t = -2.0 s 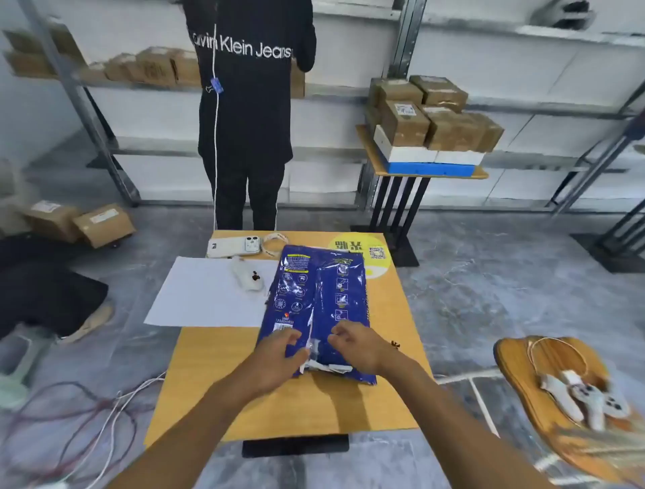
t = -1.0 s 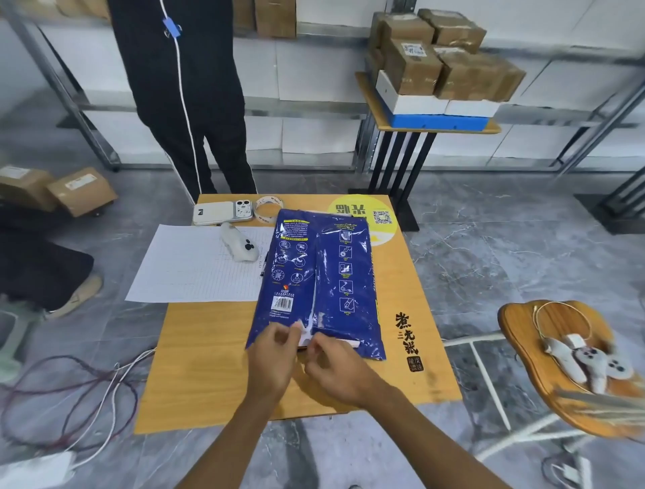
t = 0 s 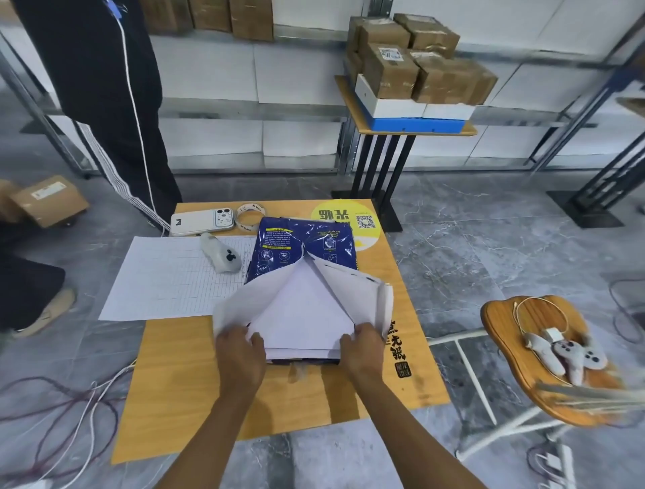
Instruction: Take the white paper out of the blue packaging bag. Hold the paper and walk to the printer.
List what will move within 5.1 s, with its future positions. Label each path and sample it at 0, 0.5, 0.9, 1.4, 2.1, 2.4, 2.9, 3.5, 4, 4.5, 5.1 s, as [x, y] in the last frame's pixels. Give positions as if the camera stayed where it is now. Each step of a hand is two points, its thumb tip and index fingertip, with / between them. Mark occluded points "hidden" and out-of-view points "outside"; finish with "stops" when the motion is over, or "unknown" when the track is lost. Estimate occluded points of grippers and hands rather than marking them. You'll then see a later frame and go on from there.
stack of white paper: [302, 311] [300, 315] [297, 334] [300, 350] [305, 365] [302, 383] [324, 472] hidden hidden hidden hidden
left hand: [254, 340]/[250, 354] [252, 359]/[244, 345] [254, 373]/[248, 373] [265, 367]/[261, 364] [271, 392]/[269, 380] [268, 403]/[264, 385] outside unknown
right hand: [347, 339]/[347, 340] [352, 348]/[354, 344] [346, 375]/[350, 373] [349, 382]/[367, 368] [352, 399]/[350, 386] [345, 421]/[343, 393] outside/[385, 459] outside unknown

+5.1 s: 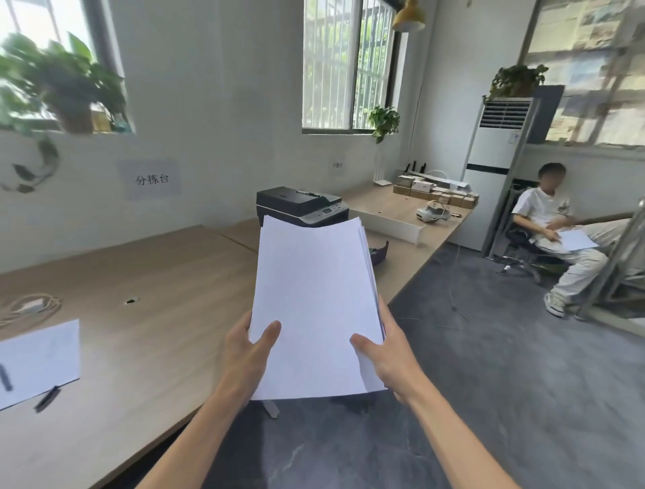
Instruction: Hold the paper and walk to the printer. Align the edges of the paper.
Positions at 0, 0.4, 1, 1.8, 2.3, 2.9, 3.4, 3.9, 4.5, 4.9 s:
stack of white paper: [314, 308] [300, 247] [298, 222] [277, 191] [272, 230] [275, 251] [274, 254] [274, 257] [272, 254] [258, 223]
left hand: [276, 320]/[280, 309] [273, 257]/[274, 252] [282, 228]/[282, 224] [265, 206]/[262, 206] [261, 244]/[260, 236] [263, 263]/[263, 259] [261, 262]/[259, 263] [262, 261]/[259, 260] [260, 268]/[260, 267] [256, 243]/[253, 238]
right hand: [355, 335]/[366, 287] [328, 266]/[338, 235] [319, 234]/[326, 217] [297, 200]/[296, 195] [290, 240]/[288, 231] [288, 263]/[287, 260] [288, 268]/[287, 264] [289, 266]/[289, 262] [292, 268]/[289, 263] [291, 243]/[283, 248]

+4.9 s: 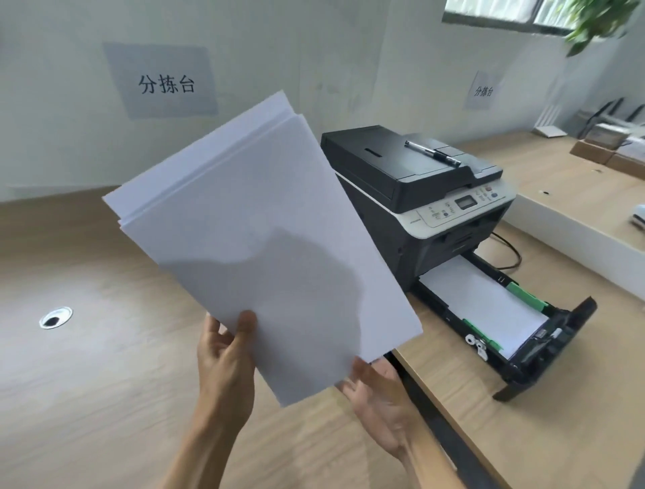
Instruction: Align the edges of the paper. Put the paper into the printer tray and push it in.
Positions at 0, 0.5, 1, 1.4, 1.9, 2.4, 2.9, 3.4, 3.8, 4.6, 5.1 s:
stack of white paper: [270, 252] [307, 268] [310, 268] [311, 296] [309, 314] [308, 312] [311, 305] [352, 298] [514, 284] [619, 309] [557, 307]
left hand: [251, 313]/[248, 294] [238, 294]/[174, 248] [272, 242]/[270, 251] [271, 298]/[275, 291] [274, 313]/[275, 298] [269, 320]/[262, 299] [271, 332]/[267, 310] [312, 300]/[311, 286] [469, 277]/[452, 235] [577, 303]/[530, 264] [526, 316]/[487, 294]
right hand: [348, 358]/[331, 329] [371, 272]/[362, 282] [373, 225]/[406, 162] [343, 314]/[346, 300] [338, 332]/[342, 321] [334, 334]/[339, 320] [333, 343]/[335, 329] [388, 333]/[388, 318] [557, 306]/[571, 247] outside/[641, 271] [589, 302]/[572, 275]

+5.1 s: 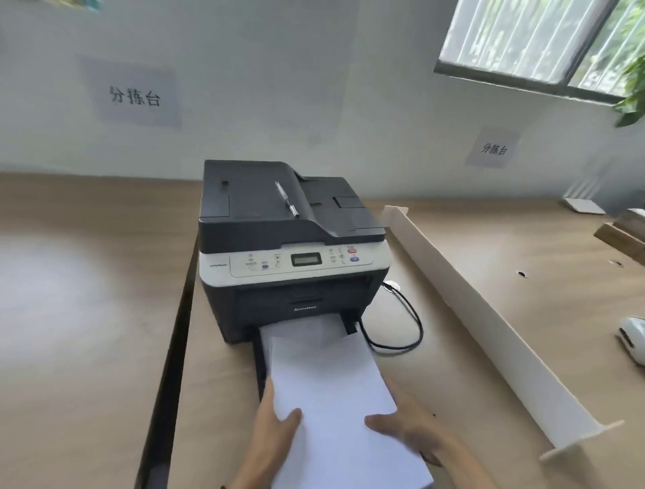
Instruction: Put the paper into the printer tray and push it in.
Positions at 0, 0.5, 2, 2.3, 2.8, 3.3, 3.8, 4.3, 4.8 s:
stack of white paper: [336, 413] [328, 384] [323, 380] [319, 381] [318, 382] [319, 386] stops
left hand: [296, 413]/[278, 371] [296, 382]/[271, 356] [325, 448]/[298, 389] [319, 445]/[302, 402] [311, 437]/[302, 399] [307, 404]/[297, 375] [311, 409]/[295, 381] [307, 398]/[289, 366] [275, 435]/[262, 418]
right hand: [372, 420]/[368, 379] [352, 387]/[360, 348] [367, 393]/[363, 363] [362, 396]/[365, 363] [367, 393]/[354, 373] [342, 384]/[347, 355] [337, 395]/[339, 363] [347, 388]/[350, 360] [381, 403]/[372, 387]

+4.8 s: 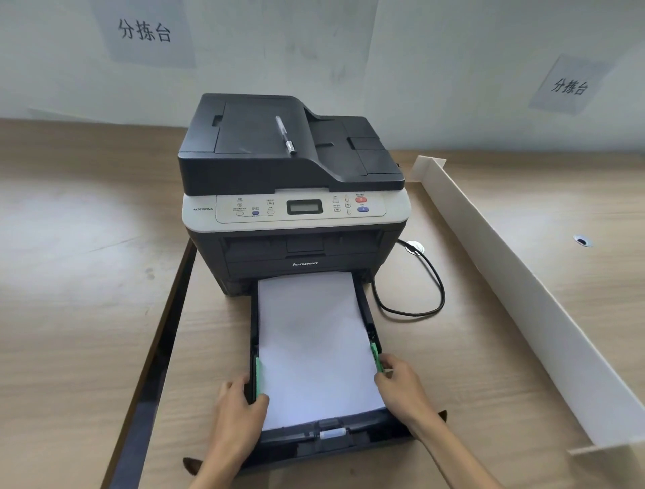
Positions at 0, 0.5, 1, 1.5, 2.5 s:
stack of white paper: [315, 348] [315, 348] [316, 333] [307, 287] hidden
black printer paper tray: [316, 369] [316, 369] [317, 352] [307, 303] [300, 283]
left hand: [259, 392]/[250, 372] [252, 398]/[231, 377] [229, 404]/[202, 391] [254, 322]/[212, 303] [241, 274]/[220, 269]
right hand: [382, 373]/[375, 354] [386, 373]/[395, 349] [369, 437]/[409, 377] [357, 319]/[382, 298] [353, 273]/[367, 269]

